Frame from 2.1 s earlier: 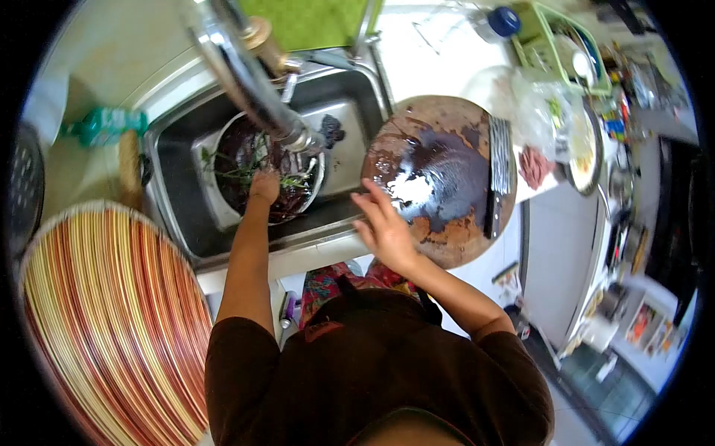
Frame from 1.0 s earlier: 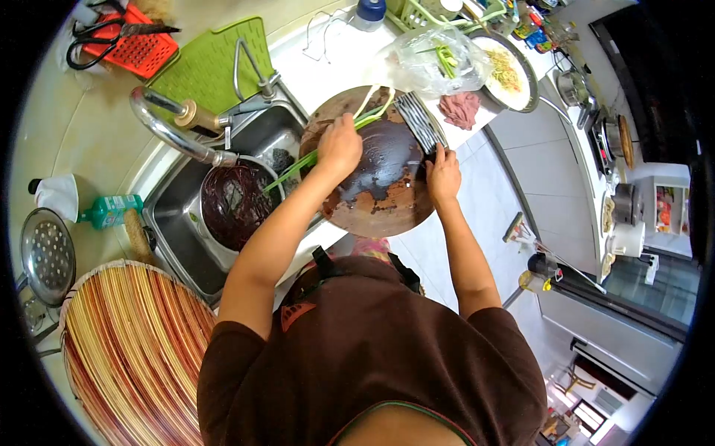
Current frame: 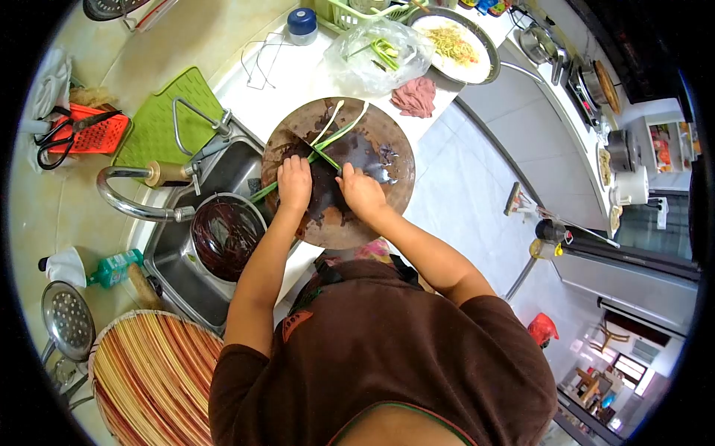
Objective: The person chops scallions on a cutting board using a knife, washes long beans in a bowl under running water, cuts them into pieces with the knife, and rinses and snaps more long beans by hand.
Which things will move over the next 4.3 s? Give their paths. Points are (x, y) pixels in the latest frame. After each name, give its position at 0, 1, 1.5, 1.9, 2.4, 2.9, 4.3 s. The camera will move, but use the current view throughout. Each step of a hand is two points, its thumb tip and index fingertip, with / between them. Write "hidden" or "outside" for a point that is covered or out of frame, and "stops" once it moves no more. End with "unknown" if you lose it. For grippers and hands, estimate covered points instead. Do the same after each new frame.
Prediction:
bunch of scallions: (311, 155) (330, 136) (335, 139) (336, 138) (337, 141) (340, 128) (331, 131)
cleaver with patterned blade: (324, 157) (388, 132) (373, 127) (366, 119) (356, 124) (344, 130) (327, 141)
left hand: (303, 168)/(302, 162) (352, 156)/(335, 125) (339, 149)/(341, 138) (347, 164)/(338, 135) (337, 153)/(336, 144) (331, 145)/(333, 138) (306, 168)/(297, 155)
right hand: (338, 179)/(351, 175) (405, 170)/(414, 164) (390, 147)/(403, 146) (387, 151)/(400, 149) (371, 150)/(384, 149) (359, 156)/(373, 155) (349, 172)/(363, 168)

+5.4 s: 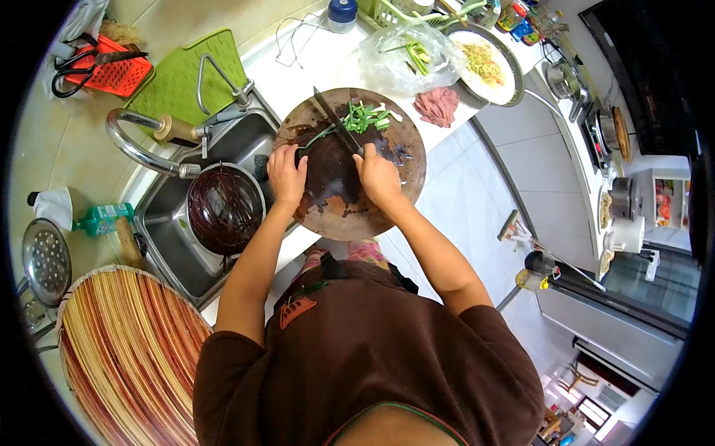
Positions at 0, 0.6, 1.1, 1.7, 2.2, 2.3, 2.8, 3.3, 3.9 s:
cleaver with patterned blade: (340, 127) (330, 133) (347, 132) (374, 149) (380, 151) stops
single scallion leaf: hidden hidden hidden hidden (225, 192) (225, 192) (227, 196) (214, 214) (224, 202)
left hand: (304, 157)/(297, 146) (305, 147)/(302, 144) (313, 123)/(310, 120) (294, 138)/(285, 125) (239, 217)/(222, 209) (230, 216)/(224, 212) (227, 213)/(225, 210) (204, 222)/(203, 221) (209, 208)/(214, 206)
right hand: (356, 157)/(370, 157) (347, 166)/(362, 163) (362, 162)/(376, 161) (396, 177)/(397, 161) (250, 221)/(240, 208) (234, 215)/(230, 201) (229, 203)/(230, 205) (223, 205)/(212, 200) (236, 202)/(239, 205)

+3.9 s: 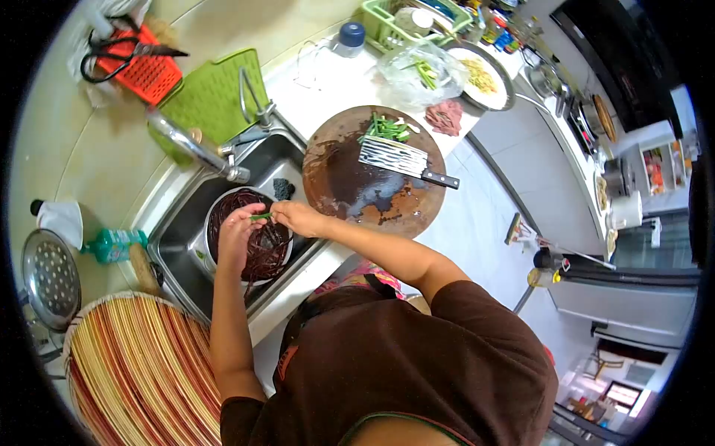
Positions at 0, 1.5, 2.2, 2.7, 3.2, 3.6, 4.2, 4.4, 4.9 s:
single scallion leaf: (261, 216) (404, 129) hidden hidden hidden hidden hidden hidden hidden
left hand: (250, 220)/(256, 217) (405, 125)/(407, 127) (382, 125)/(377, 123) (246, 239)/(225, 244) (239, 236)/(231, 238) (236, 245)/(212, 236) (233, 226)/(225, 233) (225, 227)/(233, 236) (239, 254)/(232, 254)
right hand: (275, 215)/(277, 219) (427, 122)/(426, 125) (396, 119)/(402, 110) (267, 225)/(266, 209) (252, 224)/(252, 206) (232, 219)/(230, 195) (237, 224)/(243, 207) (235, 212)/(247, 214) (263, 257)/(251, 241)

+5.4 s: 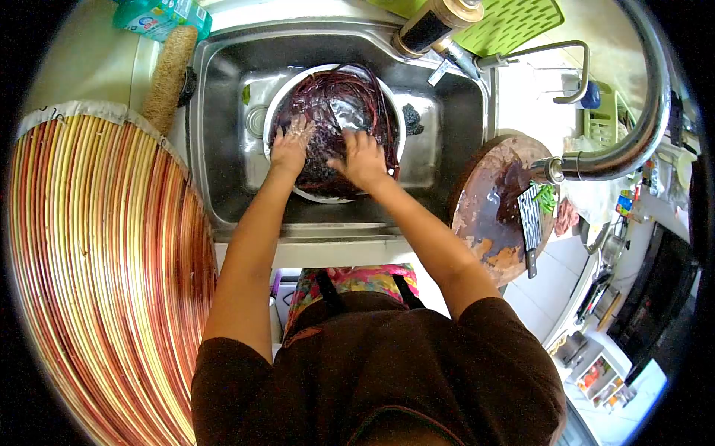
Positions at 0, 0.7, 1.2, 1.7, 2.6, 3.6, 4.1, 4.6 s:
bundle of purple long beans: (333, 132) (326, 138) (328, 133) (316, 139) (313, 129) (367, 135) (371, 167) (371, 167)
round metal bowl: (334, 134) (334, 134) (334, 134) (334, 134) (341, 134) (363, 139) (366, 144) (345, 134)
chrome gooseneck faucet: (655, 89) (655, 89) (655, 89) (655, 89) (655, 89) (655, 89) (655, 89) (582, 101)
left hand: (297, 143)/(312, 122) (316, 133)/(295, 132) (294, 129)/(287, 133) (299, 150)/(287, 152) (280, 149)/(280, 150) (282, 144)/(269, 158) (302, 148)/(298, 149) (282, 126)/(277, 124)
right hand: (328, 162)/(348, 130) (326, 134)/(362, 116) (371, 125)/(380, 96) (333, 144)/(337, 127) (288, 146)/(303, 128) (304, 140)/(308, 119) (403, 125)/(404, 125) (455, 64)/(455, 65)

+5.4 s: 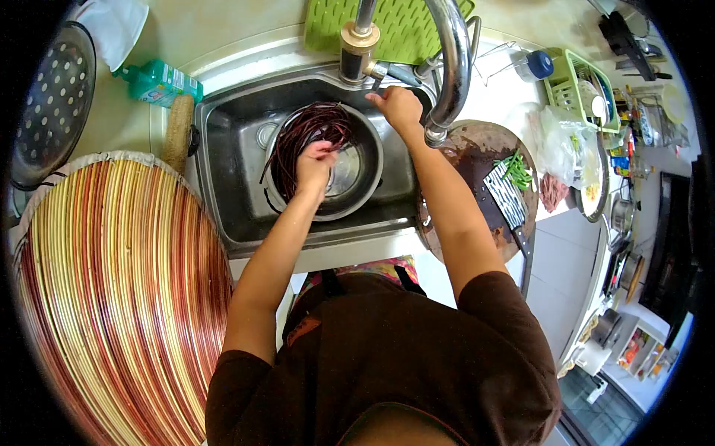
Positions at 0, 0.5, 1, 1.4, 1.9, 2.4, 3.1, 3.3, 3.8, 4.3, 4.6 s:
chrome gooseneck faucet: (452, 56) (451, 69) (376, 10) (326, 72) stops
handful of purple long beans: hidden hidden hidden hidden hidden hidden (389, 160) (382, 174) (321, 186) (312, 181) (296, 179)
left hand: (336, 154)/(332, 145) (390, 163)/(391, 163) (377, 126)/(394, 119) (319, 137)/(328, 140) (272, 179)/(256, 179) (297, 177)/(297, 178) (333, 205)/(329, 197) (299, 189)/(302, 178) (295, 173)/(293, 169) (300, 177)/(302, 177) (282, 143)/(290, 149)
right hand: (365, 98)/(385, 103) (491, 107)/(454, 96) (335, 143)/(344, 121) (327, 132)/(320, 146) (330, 201)/(335, 191) (323, 180)/(322, 169) (436, 84)/(412, 100) (400, 100)/(382, 108) (325, 175)/(318, 181) (326, 183)/(309, 163) (296, 169)/(291, 161)

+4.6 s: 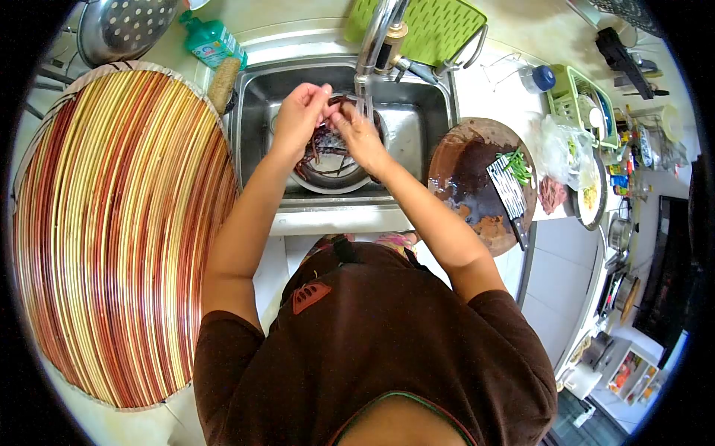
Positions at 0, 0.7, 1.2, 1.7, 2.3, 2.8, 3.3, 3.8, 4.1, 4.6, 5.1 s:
handful of purple long beans: (330, 125) (400, 116) (345, 135) (329, 125) (379, 117) (395, 110) (395, 111) (354, 141) (353, 132) (342, 121) (365, 129)
left hand: (326, 91)/(330, 99) (297, 146)/(290, 138) (290, 137)/(289, 137) (327, 105)/(324, 94) (348, 140)/(349, 128) (346, 133)/(349, 118) (324, 143)/(321, 136) (305, 115)/(305, 116) (326, 109)/(321, 113) (335, 102)/(335, 99) (356, 104)/(361, 110)
right hand: (331, 117)/(327, 113) (446, 61)/(414, 57) (354, 97)/(343, 98) (335, 107)/(330, 99) (399, 73)/(400, 102) (477, 63)/(442, 87) (463, 67)/(428, 70) (364, 125)/(355, 128) (359, 117)/(355, 111) (346, 114)/(344, 108) (369, 118)/(365, 117)

